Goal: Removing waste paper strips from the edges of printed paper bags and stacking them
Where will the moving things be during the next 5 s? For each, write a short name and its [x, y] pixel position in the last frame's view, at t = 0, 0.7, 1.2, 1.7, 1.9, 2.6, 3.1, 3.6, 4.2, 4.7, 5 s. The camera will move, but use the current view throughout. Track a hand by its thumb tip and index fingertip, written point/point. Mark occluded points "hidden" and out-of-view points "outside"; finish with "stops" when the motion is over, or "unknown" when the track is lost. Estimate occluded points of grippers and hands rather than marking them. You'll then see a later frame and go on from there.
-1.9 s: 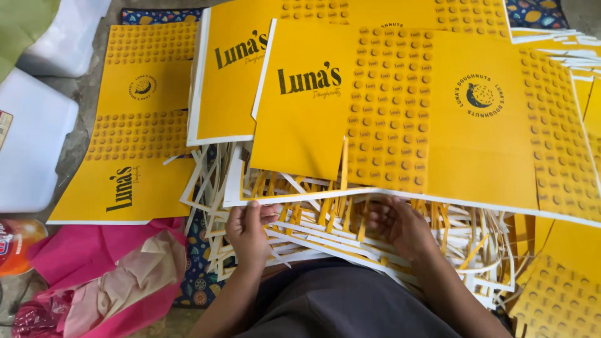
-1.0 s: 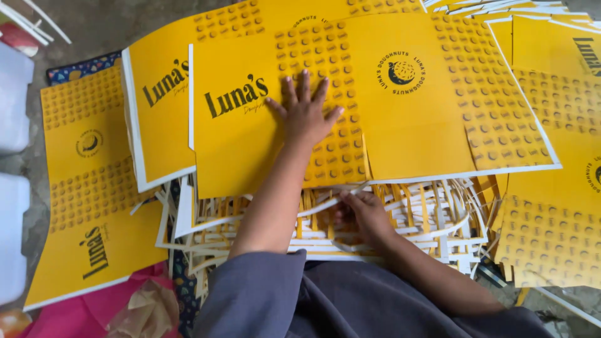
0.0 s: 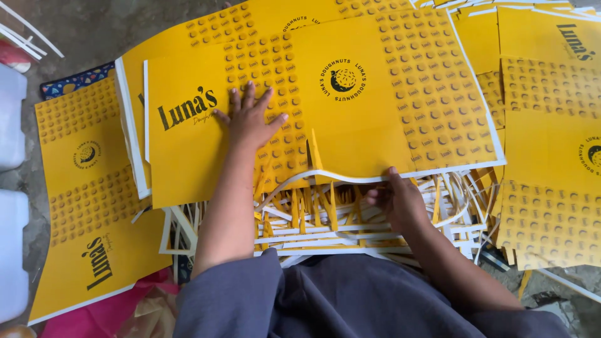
yellow Luna's printed paper bag sheet: [316, 108] [303, 112] [279, 117] [258, 123] [261, 120] [256, 123] [251, 120] [247, 122] [251, 121] [258, 121] [263, 123]
long white and yellow paper edge strip: [380, 178] [376, 185] [366, 187] [353, 192] [359, 191] [360, 234] [371, 254] [375, 273] [366, 236] [358, 234] [358, 243]
left hand: [284, 113]/[271, 89] [269, 120]/[258, 94] [242, 126]/[232, 103] [214, 133]/[208, 107] [261, 112]/[261, 83] [319, 118]/[305, 88] [310, 130]/[303, 96] [306, 131]/[303, 98] [304, 138]/[305, 106] [307, 139]/[311, 112] [310, 140]/[316, 114]
right hand: [391, 170]/[383, 180] [401, 181]/[393, 190] [413, 182]/[389, 189] [447, 179]/[426, 191] [440, 162]/[439, 155] [407, 195]/[414, 209] [395, 179]/[392, 181] [373, 182]/[383, 201] [386, 174]/[384, 178] [385, 174]/[390, 191] [389, 182]/[396, 200]

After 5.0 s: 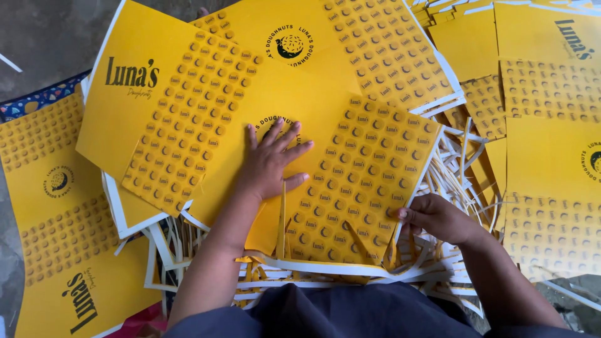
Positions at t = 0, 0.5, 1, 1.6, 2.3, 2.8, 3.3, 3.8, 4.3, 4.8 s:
yellow Luna's printed paper bag sheet: [254, 152] [251, 143] [233, 135] [243, 132] [456, 119] [582, 140] [584, 144] [584, 144] [584, 144] hidden
yellow Luna's printed paper bag sheet: [270, 52] [270, 52] [270, 52] [270, 52] [270, 52] [270, 52] [270, 52] [270, 52] [270, 52] [255, 89]
long white and yellow paper edge strip: [362, 270] [356, 261] [357, 217] [363, 272] stops
left hand: [307, 175]/[312, 144] [307, 175]/[311, 146] [290, 113]/[280, 88] [311, 120]/[302, 93] [403, 204]/[416, 175] [374, 182]/[377, 162] [337, 178]/[336, 157] [264, 191]/[254, 163] [189, 203]/[177, 175] [199, 202]/[206, 186]
right hand: [395, 214]/[402, 233] [411, 211]/[406, 217] [388, 210]/[385, 196] [409, 160]/[404, 168] outside/[599, 262] [547, 265]/[540, 263] [555, 266]/[529, 258] [552, 266]/[520, 241] [354, 214]/[352, 203] [302, 177]/[282, 152]

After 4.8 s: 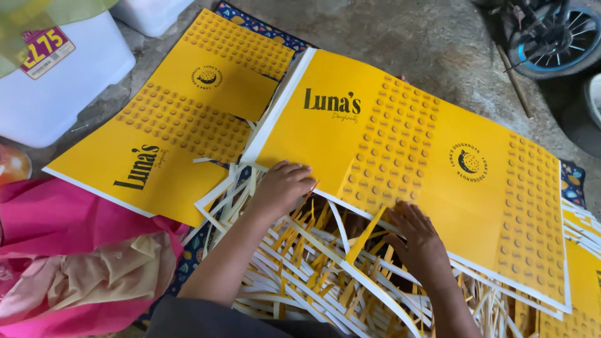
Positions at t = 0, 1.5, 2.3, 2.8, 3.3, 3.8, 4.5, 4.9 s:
yellow Luna's printed paper bag sheet: [418, 160] [420, 159] [436, 182] [471, 187] [467, 183] [465, 181] [450, 179] [459, 177]
long white and yellow paper edge strip: [394, 228] [399, 216] [405, 263] [428, 284] [407, 311] [407, 300] [397, 279] [385, 272]
left hand: [299, 188]/[315, 183] [307, 223]/[319, 220] [271, 208]/[306, 184] [351, 235]/[342, 210] [347, 227]/[331, 206] [349, 227]/[326, 200] [337, 226]/[307, 199] [355, 235]/[302, 206]
right hand: [386, 237]/[389, 209] [424, 223]/[426, 221] [481, 269]/[483, 267] [457, 250]/[459, 231] [434, 238]/[429, 229] [397, 187]/[404, 167] [400, 193]/[403, 173] [402, 177]/[405, 162]

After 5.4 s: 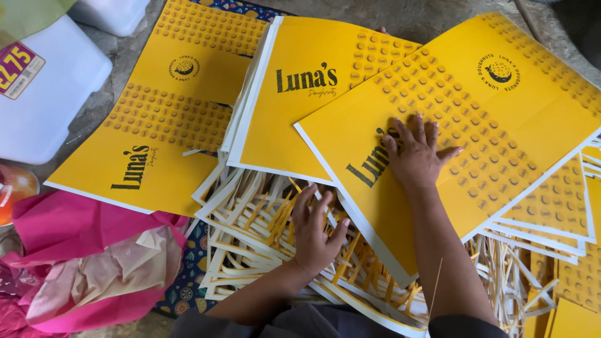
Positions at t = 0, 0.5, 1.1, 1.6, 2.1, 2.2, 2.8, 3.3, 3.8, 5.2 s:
yellow Luna's printed paper bag sheet: [455, 131] [463, 143] [472, 169] [495, 199] [493, 210] [494, 210] [501, 225] [495, 222] [468, 217] [422, 197]
long white and yellow paper edge strip: [376, 242] [362, 255] [348, 280] [318, 247] [313, 252] [314, 255] [379, 263] [403, 271] [402, 285] [408, 300]
left hand: [344, 220]/[330, 197] [343, 211]/[333, 215] [294, 231]/[296, 211] [347, 285]/[300, 242] [299, 238]/[300, 247] [294, 242]/[295, 250] [355, 249]/[355, 230] [404, 180]/[401, 149] [372, 181]/[371, 150] [416, 185]/[416, 151]
right hand: [388, 135]/[395, 121] [387, 148]/[395, 129] [391, 161]/[400, 141] [435, 176]/[440, 155] [422, 193]/[433, 167] [422, 189]/[433, 165] [394, 276]/[379, 275] [412, 271]/[402, 276] [444, 298]/[414, 295] [467, 334]/[454, 330]

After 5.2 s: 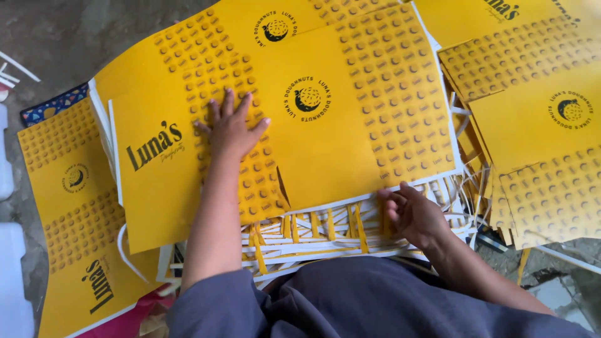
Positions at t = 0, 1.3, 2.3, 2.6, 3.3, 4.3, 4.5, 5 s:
yellow Luna's printed paper bag sheet: [282, 122] [274, 129] [268, 134] [272, 132] [274, 134] [270, 140] [271, 136] [266, 132]
long white and yellow paper edge strip: [343, 202] [371, 218] [394, 235] [403, 237] [406, 238] [412, 230] [420, 207] [387, 207]
left hand: [267, 118]/[250, 93] [261, 121]/[252, 93] [283, 111]/[265, 87] [284, 112]/[265, 88] [286, 113]/[267, 89] [284, 114]/[266, 89] [283, 109]/[264, 85] [295, 123]/[281, 92]
right hand: [400, 189]/[390, 195] [439, 178]/[439, 184] [442, 196]/[436, 194] [428, 165]/[429, 173] [428, 129]/[427, 130] [453, 105]/[459, 104] [449, 117]/[454, 103] [414, 176]/[415, 179]

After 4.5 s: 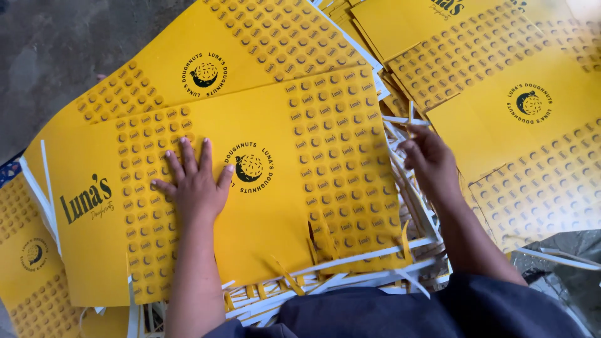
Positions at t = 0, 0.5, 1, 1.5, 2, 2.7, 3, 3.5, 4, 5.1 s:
yellow Luna's printed paper bag sheet: [225, 190] [216, 192] [263, 142] [422, 88] [510, 101] [493, 105] [493, 105] [493, 105] [493, 105] hidden
yellow Luna's printed paper bag sheet: [178, 86] [178, 86] [178, 86] [178, 86] [178, 86] [178, 86] [173, 147] [186, 141] [218, 111] [256, 96]
long white and yellow paper edge strip: [390, 251] [358, 248] hidden hidden hidden hidden hidden hidden hidden hidden
left hand: [228, 166]/[205, 142] [244, 181]/[221, 152] [352, 298]/[357, 264] [343, 274]/[348, 246] [311, 235]/[309, 208] [195, 251]/[165, 226] [182, 251]/[162, 231] [203, 241]/[193, 232] [154, 304]/[129, 281] [131, 229]/[110, 228]
right hand: [405, 146]/[409, 130] [381, 213]/[383, 212] [461, 141]/[468, 140] [547, 203]/[551, 209] [542, 229]/[585, 229] [479, 189]/[499, 179] [415, 167]/[426, 146] [247, 215]/[224, 202] [308, 133]/[304, 135] [226, 168]/[211, 149]

